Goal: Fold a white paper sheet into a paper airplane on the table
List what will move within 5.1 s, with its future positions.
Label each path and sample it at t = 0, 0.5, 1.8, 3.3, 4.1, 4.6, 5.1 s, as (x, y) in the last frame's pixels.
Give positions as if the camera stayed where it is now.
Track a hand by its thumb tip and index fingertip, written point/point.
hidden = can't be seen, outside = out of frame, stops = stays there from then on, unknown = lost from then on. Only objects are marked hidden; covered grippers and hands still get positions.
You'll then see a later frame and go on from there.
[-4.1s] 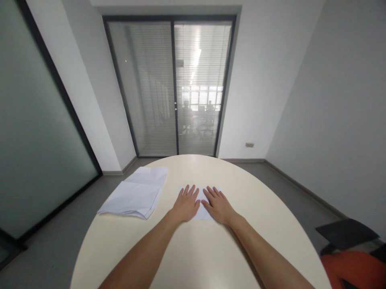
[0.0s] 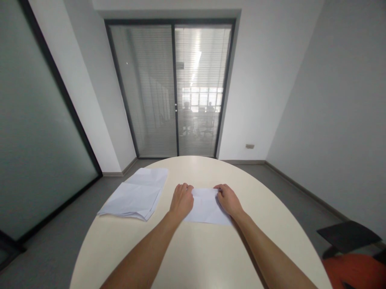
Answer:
left hand: (190, 195)/(193, 191) (191, 196)/(191, 188) (203, 208)/(205, 195) (201, 202)/(195, 190) (189, 193)/(183, 182) (199, 201)/(198, 191) (202, 203)/(199, 191)
right hand: (221, 193)/(215, 189) (221, 189)/(217, 187) (220, 192)/(220, 193) (204, 201)/(209, 189) unknown

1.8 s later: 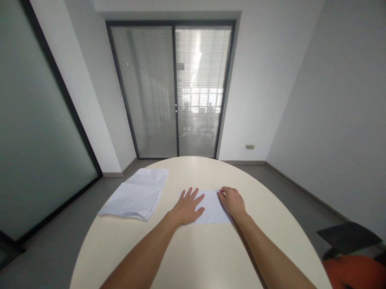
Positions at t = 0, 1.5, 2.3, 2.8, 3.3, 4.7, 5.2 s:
white paper sheet: (207, 207) (203, 206) (201, 205) (203, 203) stops
left hand: (203, 209)/(205, 196) (201, 203)/(195, 190) (189, 194)/(183, 183) (199, 202)/(198, 192) (202, 204)/(199, 192) (194, 197)/(195, 191) (195, 199)/(195, 190)
right hand: (220, 192)/(220, 193) (204, 202)/(209, 190) unknown

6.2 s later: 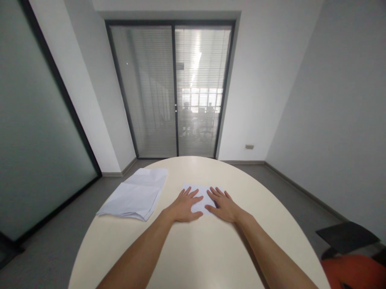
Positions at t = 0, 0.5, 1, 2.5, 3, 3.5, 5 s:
white paper sheet: (203, 201) (204, 198) (204, 193) (202, 186) (204, 191) (207, 197) (196, 188)
left hand: (202, 215)/(203, 197) (203, 208)/(202, 195) (201, 200)/(197, 192) (185, 183)/(185, 186) (185, 185)/(184, 184) (201, 203)/(204, 199) (202, 208)/(202, 198)
right hand: (206, 205)/(208, 191) (208, 214)/(209, 192) (214, 203)/(210, 196) (220, 190)/(222, 191) (222, 187)/(223, 183) (223, 191)/(222, 183) (213, 199)/(209, 199)

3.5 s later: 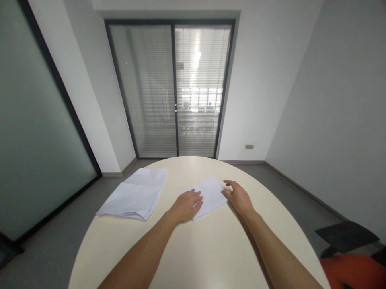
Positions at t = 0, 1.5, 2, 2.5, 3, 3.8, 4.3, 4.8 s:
white paper sheet: (207, 197) (196, 188) (197, 189) (200, 189) (199, 192) (199, 191) stops
left hand: (201, 203)/(204, 199) (202, 208)/(203, 198) (196, 196)/(197, 194) (196, 199)/(202, 197) (200, 207)/(205, 203) (201, 208)/(207, 202) (202, 209)/(209, 202) (203, 206)/(207, 204)
right hand: (223, 191)/(223, 183) (214, 199)/(209, 199) (213, 198)/(211, 200) (217, 194)/(216, 196) (213, 198)/(208, 195) (213, 196)/(210, 192) stops

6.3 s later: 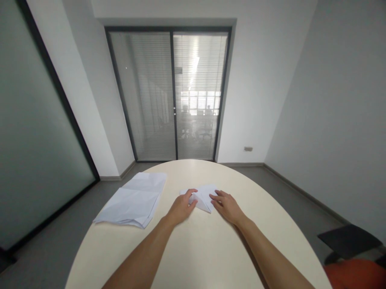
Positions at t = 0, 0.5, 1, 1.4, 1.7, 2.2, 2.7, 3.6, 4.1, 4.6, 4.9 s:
white paper sheet: (202, 197) (203, 197) (202, 199) (201, 201) (202, 201) (203, 204) (202, 204) (202, 205) stops
left hand: (195, 201)/(197, 192) (195, 200)/(195, 192) (192, 201)/(194, 193) (193, 201)/(197, 198) (201, 209)/(200, 197) (200, 210)/(202, 196) (199, 208)/(198, 196) (197, 206)/(196, 196) (196, 206)/(197, 198) (196, 206)/(197, 203) (197, 206)/(198, 202)
right hand: (213, 201)/(210, 196) (213, 201)/(210, 196) (211, 204)/(209, 199) (209, 206)/(208, 204) (207, 211)/(202, 198) (203, 222)/(199, 198) (203, 218)/(203, 197) (209, 205)/(211, 195) (209, 205)/(212, 191) (210, 206)/(211, 195) (211, 206)/(212, 195)

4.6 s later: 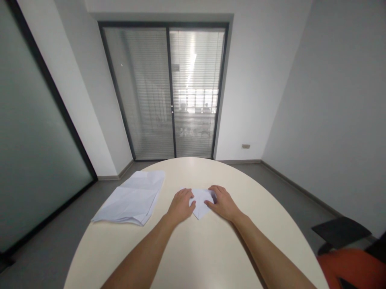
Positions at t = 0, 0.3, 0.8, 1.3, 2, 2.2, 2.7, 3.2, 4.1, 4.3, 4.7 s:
left hand: (194, 201)/(194, 198) (194, 202)/(195, 198) (193, 200)/(195, 198) (199, 206)/(200, 196) (197, 204)/(201, 200) (197, 202)/(199, 201) (195, 202)/(199, 198) (201, 208)/(202, 200) (201, 212)/(199, 197) (200, 212)/(200, 200) (199, 208)/(200, 201)
right hand: (208, 201)/(209, 191) (208, 202)/(209, 191) (207, 201)/(208, 189) (206, 200)/(203, 196) (203, 210)/(199, 198) (203, 206)/(199, 199) (203, 206)/(200, 196) (206, 201)/(204, 193) (208, 199)/(210, 189) stops

